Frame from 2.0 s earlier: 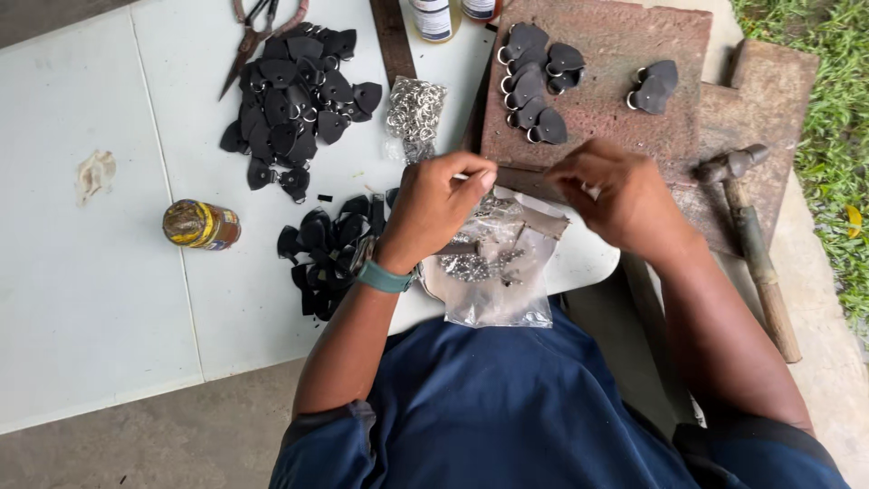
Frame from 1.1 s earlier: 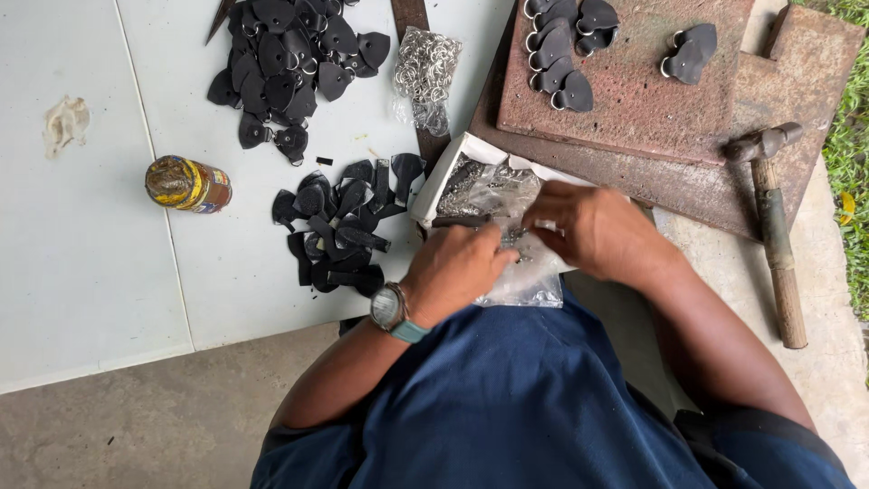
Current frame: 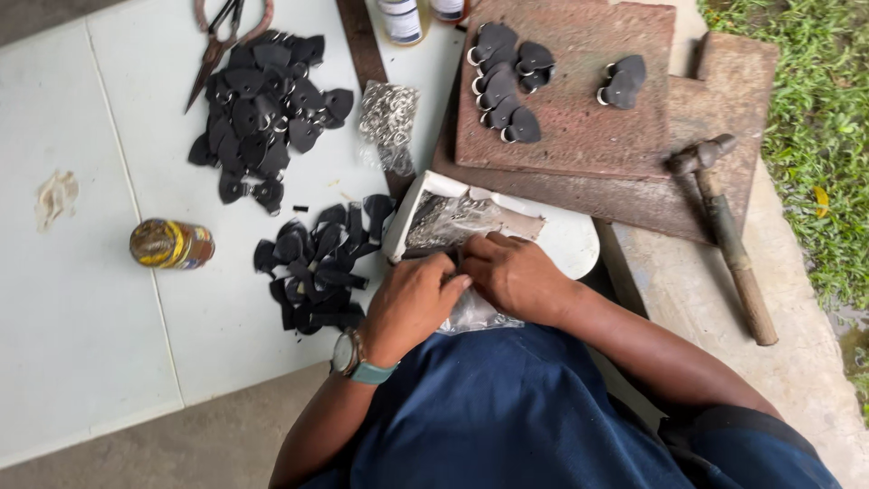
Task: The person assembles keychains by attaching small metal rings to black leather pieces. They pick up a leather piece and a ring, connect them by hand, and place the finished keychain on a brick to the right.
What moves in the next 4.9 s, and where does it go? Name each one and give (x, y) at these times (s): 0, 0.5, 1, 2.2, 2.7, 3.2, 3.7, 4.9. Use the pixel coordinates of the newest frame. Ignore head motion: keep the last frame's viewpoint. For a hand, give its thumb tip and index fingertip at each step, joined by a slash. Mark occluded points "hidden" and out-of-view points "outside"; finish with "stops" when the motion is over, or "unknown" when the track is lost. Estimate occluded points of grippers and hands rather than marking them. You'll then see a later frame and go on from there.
black leather tab with metal ring: (619, 92) (619, 92) (628, 92) (665, 124) (616, 149) (635, 73) (630, 90) (630, 90)
black leather tab with metal ring: (523, 126) (523, 126) (523, 126) (523, 126) (523, 126) (523, 126) (524, 136) (442, 229)
left hand: (468, 276)/(450, 274) (603, 112)/(591, 99) (619, 102)/(607, 91) (629, 141)/(643, 127) (595, 142)/(600, 134) (520, 121)/(515, 111) (520, 145)/(508, 134) (432, 234)/(432, 221)
right hand: (473, 287)/(472, 275) (481, 279)/(477, 273) (620, 147)/(625, 141) (655, 144)/(705, 100) (610, 161)/(625, 142) (643, 81)/(675, 49) (528, 222)/(523, 212) (479, 279)/(474, 269)

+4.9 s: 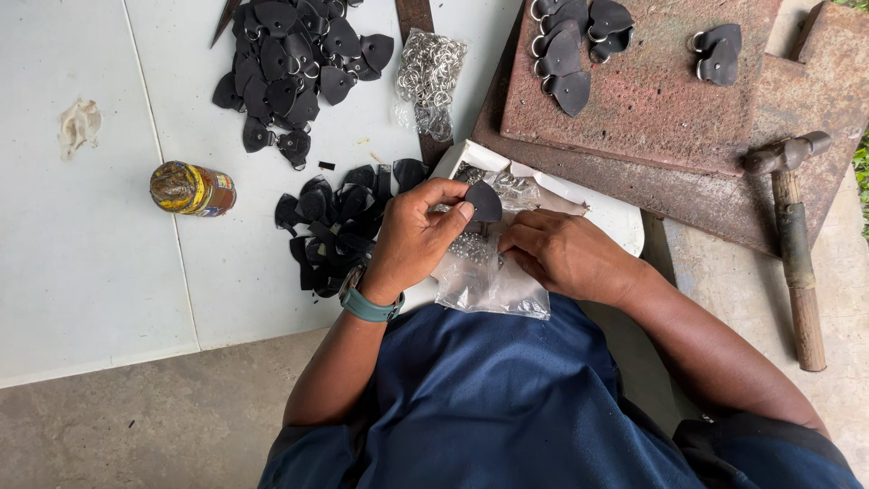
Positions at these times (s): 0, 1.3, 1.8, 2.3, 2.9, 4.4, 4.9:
black leather tab with metal ring: (481, 202) (542, 203) (564, 253) (570, 207) (711, 94) stops
black leather tab with metal ring: (570, 91) (570, 91) (570, 91) (570, 91) (577, 87) (488, 196) (489, 199)
clear plastic bag of small rivets: (494, 261) (521, 264) (521, 264) (521, 264) (521, 264) (493, 252) (496, 256)
left hand: (469, 207)/(471, 192) (525, 229)/(513, 207) (557, 277)/(544, 246) (559, 220)/(559, 202) (579, 103)/(560, 74) (474, 202)/(473, 195) (473, 205)/(473, 200)
right hand: (513, 260)/(509, 249) (548, 232)/(589, 193) (547, 262)/(564, 239) (562, 230)/(573, 211) (738, 88)/(760, 59) (498, 256)/(501, 244) (513, 257)/(511, 246)

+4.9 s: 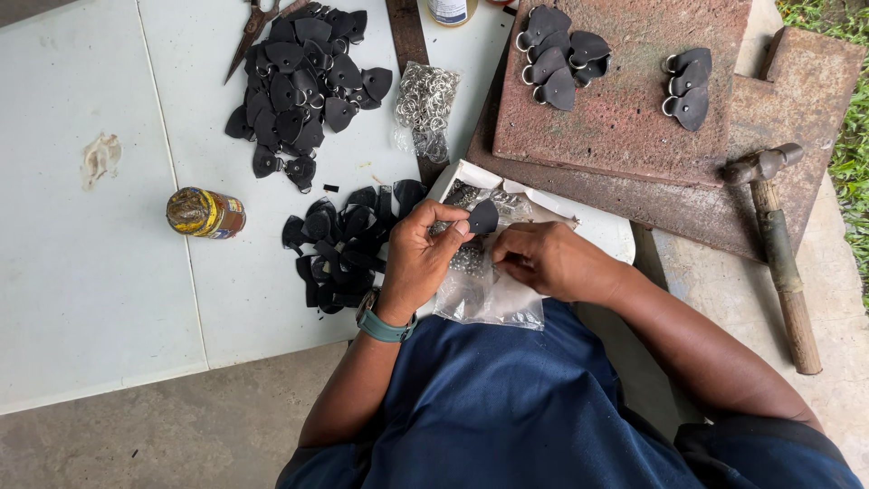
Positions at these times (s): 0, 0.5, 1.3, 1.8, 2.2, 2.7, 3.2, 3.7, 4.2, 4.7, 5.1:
black leather tab with metal ring: (481, 217) (479, 214) (489, 214) (508, 223) (508, 225) (510, 247) (532, 238) (682, 136) (668, 146) (687, 128) (687, 128)
black leather tab with metal ring: (588, 48) (588, 48) (588, 48) (588, 48) (588, 48) (588, 48) (588, 48) (588, 48) (593, 69) (607, 78) (599, 169)
left hand: (466, 223)/(466, 219) (466, 222)/(466, 216) (472, 224)/(473, 216) (490, 242)/(490, 232) (493, 246)/(494, 240) (507, 268)/(499, 237) (517, 247)/(518, 230) (688, 136)/(684, 125) (606, 70)/(591, 58) (604, 79)/(600, 65) (582, 178)/(585, 168)
right hand: (507, 272)/(504, 262) (515, 256)/(502, 245) (527, 240)/(524, 233) (517, 247)/(533, 218) (518, 246)/(544, 209) (509, 266)/(515, 244) (520, 253)/(527, 236) (724, 163)/(726, 148) (689, 178)/(685, 146) (671, 176)/(673, 144) (616, 170)/(645, 117)

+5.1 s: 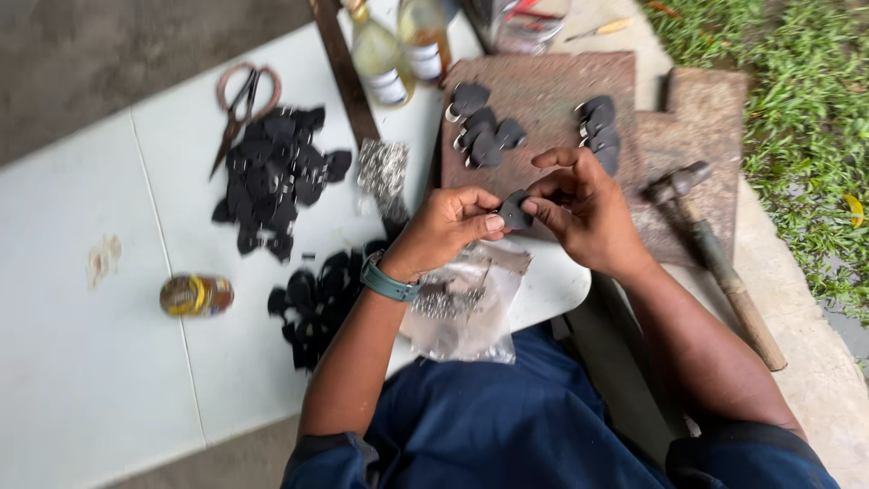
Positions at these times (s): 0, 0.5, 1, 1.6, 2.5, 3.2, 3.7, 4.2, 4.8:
black leather tab with metal ring: (515, 211) (431, 266) (420, 263) (418, 266) (444, 263) (446, 272) (493, 321) (523, 261) (592, 167)
left hand: (501, 220)/(505, 211) (423, 277)/(421, 272) (414, 276)/(405, 268) (413, 275)/(407, 266) (443, 282)/(443, 269) (442, 288)/(444, 272) (494, 356)/(484, 297) (499, 274)/(501, 248) (564, 171)/(549, 168)
right hand: (526, 209)/(537, 164) (461, 326)/(450, 317) (458, 289)/(442, 275) (450, 280)/(438, 273) (456, 277)/(455, 267) (450, 285)/(456, 248) (485, 318)/(496, 298) (523, 276)/(531, 251) (577, 217)/(588, 175)

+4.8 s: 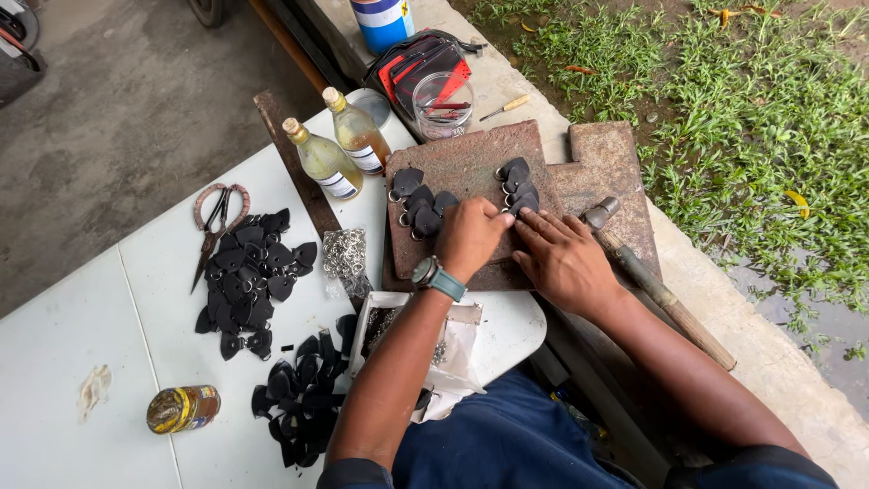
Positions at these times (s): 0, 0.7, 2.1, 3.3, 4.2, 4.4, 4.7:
black leather tab with metal ring: (445, 204) (456, 221) (382, 310) (374, 314) (369, 314) (372, 312) (379, 313)
clear plastic bag of small rivets: (452, 360) (443, 361) (428, 360) (411, 374) (402, 371) stops
left hand: (506, 222)/(493, 221) (465, 222)/(460, 217) (383, 322)/(377, 310) (370, 327)/(369, 311) (367, 330)/(366, 315) (370, 326)/(368, 312) (376, 329)/(373, 314)
right hand: (520, 259)/(521, 222) (466, 344)/(451, 335) (434, 345)/(414, 335) (416, 371)/(413, 363) (429, 376)/(395, 375) (413, 375)/(390, 363) (404, 374)/(400, 364)

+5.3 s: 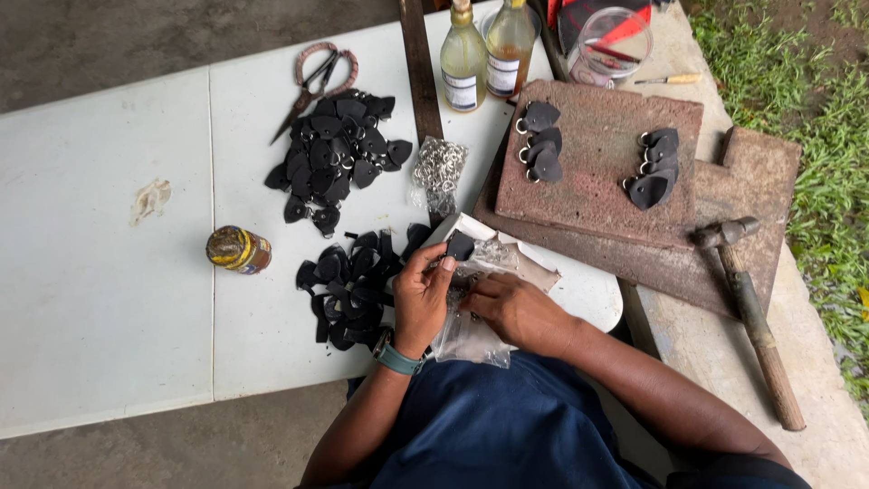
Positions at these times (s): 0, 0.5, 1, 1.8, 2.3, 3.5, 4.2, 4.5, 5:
black leather tab with metal ring: (459, 246) (461, 249) (490, 254) (508, 258) (519, 279) hidden (620, 204) stops
black leather tab with metal ring: (546, 167) (546, 167) (546, 167) (546, 167) (546, 167) (544, 168) (456, 249) stops
left hand: (451, 260)/(448, 246) (453, 264)/(452, 249) (483, 272)/(480, 261) (502, 279)/(496, 273) (509, 296)/(503, 276) (544, 187)/(531, 171) (458, 258)/(451, 250) (451, 254)/(447, 250) (448, 262)/(448, 251)
right hand: (481, 319)/(466, 308) (493, 290)/(487, 283) (505, 278)/(503, 272) (513, 275)/(533, 243) (510, 293)/(516, 270) (616, 246)/(614, 219) (482, 324)/(465, 311) (472, 330)/(453, 315) (466, 322)/(455, 312)

